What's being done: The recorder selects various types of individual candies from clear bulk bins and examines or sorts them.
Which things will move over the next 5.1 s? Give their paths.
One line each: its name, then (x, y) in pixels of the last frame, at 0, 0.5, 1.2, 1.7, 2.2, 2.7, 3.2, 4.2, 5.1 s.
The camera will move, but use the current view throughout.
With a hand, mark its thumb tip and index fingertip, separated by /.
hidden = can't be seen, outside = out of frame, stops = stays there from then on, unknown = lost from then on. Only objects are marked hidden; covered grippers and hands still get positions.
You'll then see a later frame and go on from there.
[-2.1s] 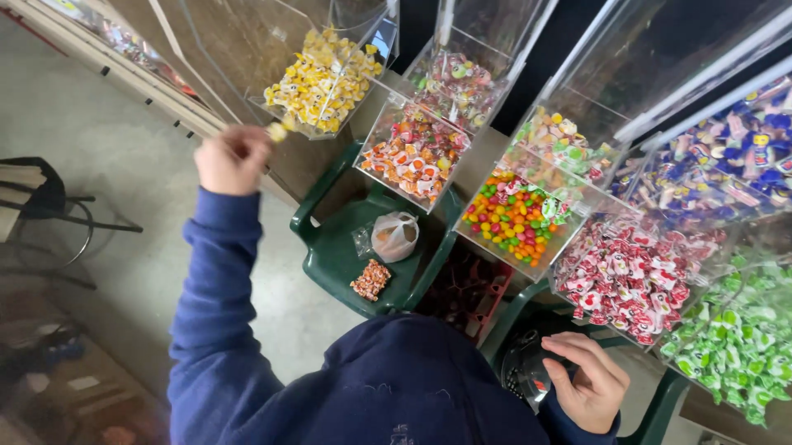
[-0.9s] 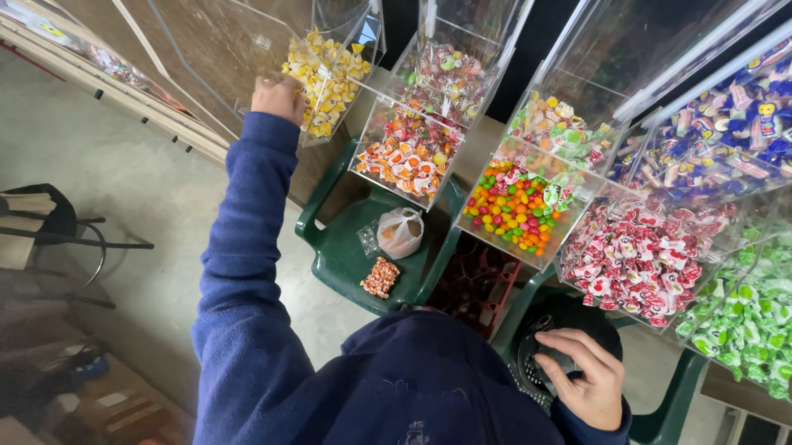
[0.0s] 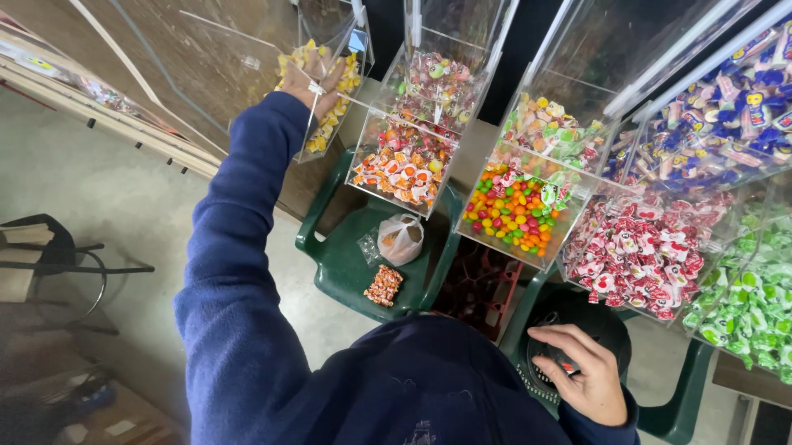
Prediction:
red and white wrapped candy: hidden hidden hidden hidden (563, 258) (669, 257) hidden hidden hidden
left hand: (336, 96)/(338, 60) (338, 84)/(333, 44) (372, 191)/(374, 152) (458, 299)/(472, 275) (469, 283)/(483, 263) (471, 281)/(483, 262) (521, 212)/(535, 189) (508, 199)/(522, 183) (533, 345)/(562, 331)
right hand: (536, 359)/(536, 333) (530, 359)/(532, 327) (519, 281)/(516, 270) (496, 199)/(512, 180) (557, 258)/(573, 250) (668, 270)/(682, 262) (634, 318)/(653, 315) (566, 332)/(580, 321) (597, 360)/(611, 356)

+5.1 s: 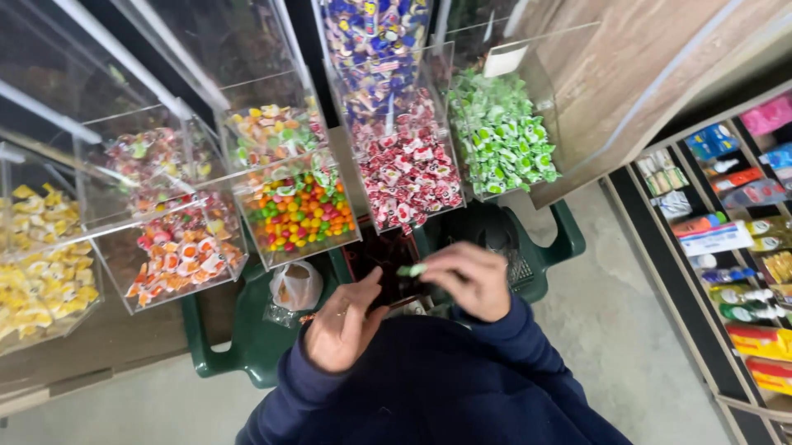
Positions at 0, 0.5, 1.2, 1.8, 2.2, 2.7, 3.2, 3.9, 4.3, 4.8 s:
green wrapped candy: (412, 269) (536, 133) hidden hidden hidden hidden hidden hidden hidden hidden
green wrapped candy: hidden hidden hidden hidden hidden hidden hidden (359, 317) (531, 142) hidden
left hand: (380, 308)/(377, 285) (337, 312)/(332, 290) (302, 210)/(294, 190) (365, 298)/(347, 281) (351, 315)/(334, 275) (307, 277)/(305, 260) (327, 200)/(327, 184) (345, 333)/(346, 314) (314, 224)/(311, 201) (308, 249)/(310, 224)
right hand: (427, 275)/(429, 265) (547, 144)/(540, 132) (490, 230)/(490, 223) (380, 291)/(376, 273) (537, 190)/(541, 186) (556, 174)/(545, 156) (500, 241)/(497, 237) (366, 311)/(359, 298) (541, 173)/(535, 163) (507, 193)/(505, 185)

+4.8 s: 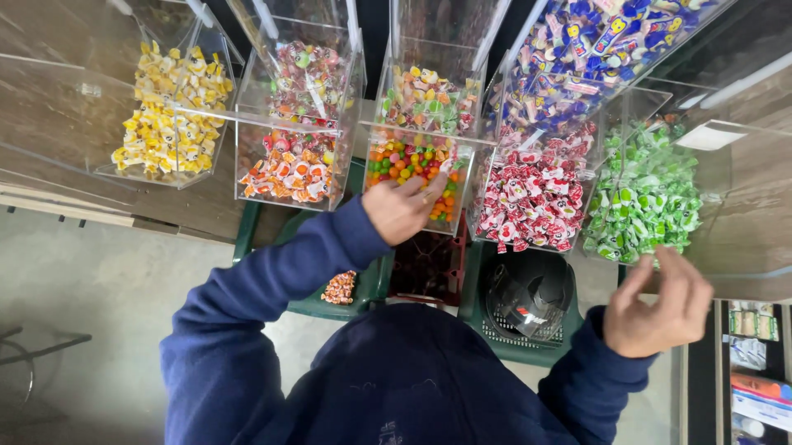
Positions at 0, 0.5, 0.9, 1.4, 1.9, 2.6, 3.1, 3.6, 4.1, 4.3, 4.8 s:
red and white wrapped candy: (445, 166) (474, 260) (529, 172) hidden hidden hidden hidden hidden hidden hidden hidden
left hand: (422, 210)/(435, 189) (425, 281)/(460, 271) (436, 292)/(464, 282) (409, 214)/(429, 190) (442, 184)/(451, 169) (417, 161)/(422, 149) (455, 287)/(470, 274) (425, 239)/(432, 225) (440, 179)/(444, 160) (442, 174)/(442, 168) (473, 310)/(490, 304)
right hand: (654, 258)/(660, 250) (477, 274)/(485, 262) (532, 183)/(541, 175) (579, 248)/(601, 226) (560, 316)/(586, 293) (503, 304)/(517, 285) (474, 283)/(480, 274) (500, 229)/(511, 229) (502, 246)/(514, 244) (505, 252)/(518, 252) (481, 309)/(487, 296)

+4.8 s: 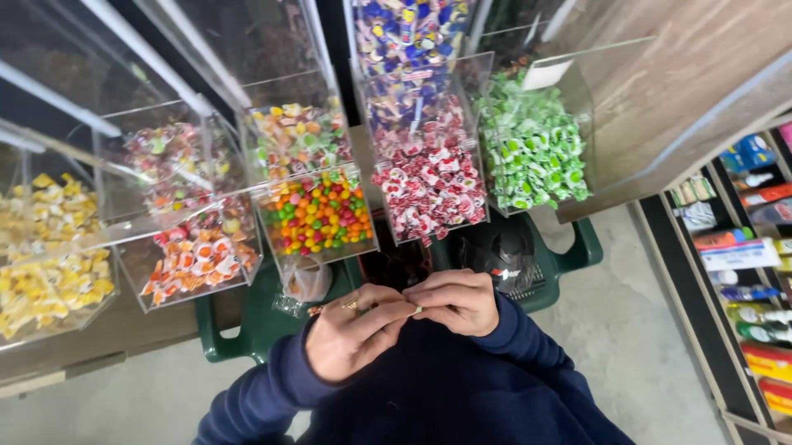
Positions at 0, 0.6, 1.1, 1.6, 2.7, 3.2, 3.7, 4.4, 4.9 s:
green wrapped candy: (417, 309) (522, 149) hidden hidden hidden hidden hidden hidden hidden
green wrapped candy: hidden hidden hidden (337, 213) (560, 150) hidden hidden hidden hidden
green wrapped candy: hidden hidden hidden hidden hidden hidden hidden (473, 241) (559, 124)
left hand: (401, 323)/(410, 311) (372, 329)/(378, 306) (329, 203)/(325, 183) (335, 245)/(337, 231) (353, 325)/(353, 316) (346, 201)/(343, 190) (333, 211)/(331, 213) (361, 336)/(358, 314) (336, 328)/(329, 306)
right hand: (418, 312)/(417, 298) (527, 161)/(521, 148) (529, 222)/(536, 214) (474, 276)/(480, 270) (571, 172)/(559, 156) (552, 219)/(534, 209) (507, 247)/(496, 240) (482, 257)/(487, 248) (548, 142)/(553, 136)

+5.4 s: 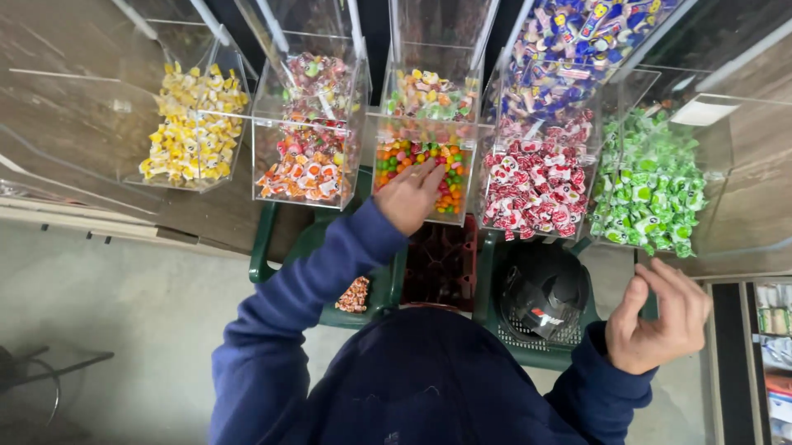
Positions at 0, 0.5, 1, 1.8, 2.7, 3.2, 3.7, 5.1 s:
clear acrylic bin lid: (431, 94) (431, 94) (431, 94) (431, 94) (418, 105) (411, 112) (410, 115) (426, 124)
left hand: (437, 194)/(441, 166) (455, 162)/(446, 133) (438, 168)/(444, 153) (250, 191)/(247, 186) (435, 170)/(429, 129) (412, 175)/(425, 147) (410, 184)/(419, 158) (408, 198)/(411, 183)
right hand: (640, 274)/(643, 269) (599, 281)/(600, 276) (563, 274)/(566, 272) (516, 276)/(523, 270) (507, 284)/(514, 273) (486, 287)/(496, 267) (475, 286)/(484, 266) (459, 246)/(469, 230)

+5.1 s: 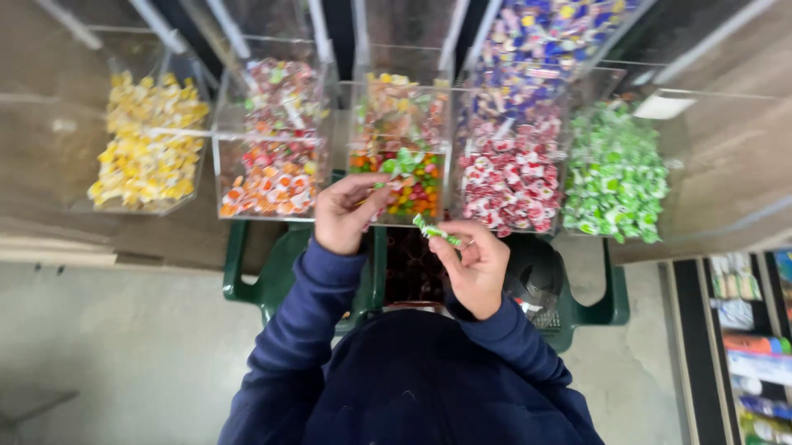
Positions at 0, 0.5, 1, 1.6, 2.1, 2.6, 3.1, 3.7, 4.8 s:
green wrapped candy: (436, 231) (679, 198) hidden hidden hidden hidden hidden hidden hidden
green wrapped candy: (402, 163) (391, 169) (399, 184) (452, 216) (616, 208) hidden hidden hidden hidden
red and white wrapped candy: hidden hidden hidden hidden hidden hidden (376, 246) (327, 269) hidden
orange and white wrapped candy: (392, 185) (389, 188) (398, 200) (423, 233) (393, 208) (417, 217) (431, 225) (405, 247) (472, 304)
left hand: (385, 194)/(387, 178) (381, 195)/(383, 180) (391, 209)/(394, 195) (409, 240)/(414, 223) (391, 221)/(393, 198) (408, 224)/(405, 197) (377, 220)/(392, 211) (297, 253)/(338, 238) (512, 173)/(535, 158)
right hand: (440, 238)/(449, 222) (688, 204)/(699, 201) (619, 207)/(623, 196) (450, 219)/(452, 206) (610, 202)/(623, 200) (549, 222)/(562, 220) (440, 233)/(441, 218) (415, 254)/(411, 235) (483, 308)/(477, 293)

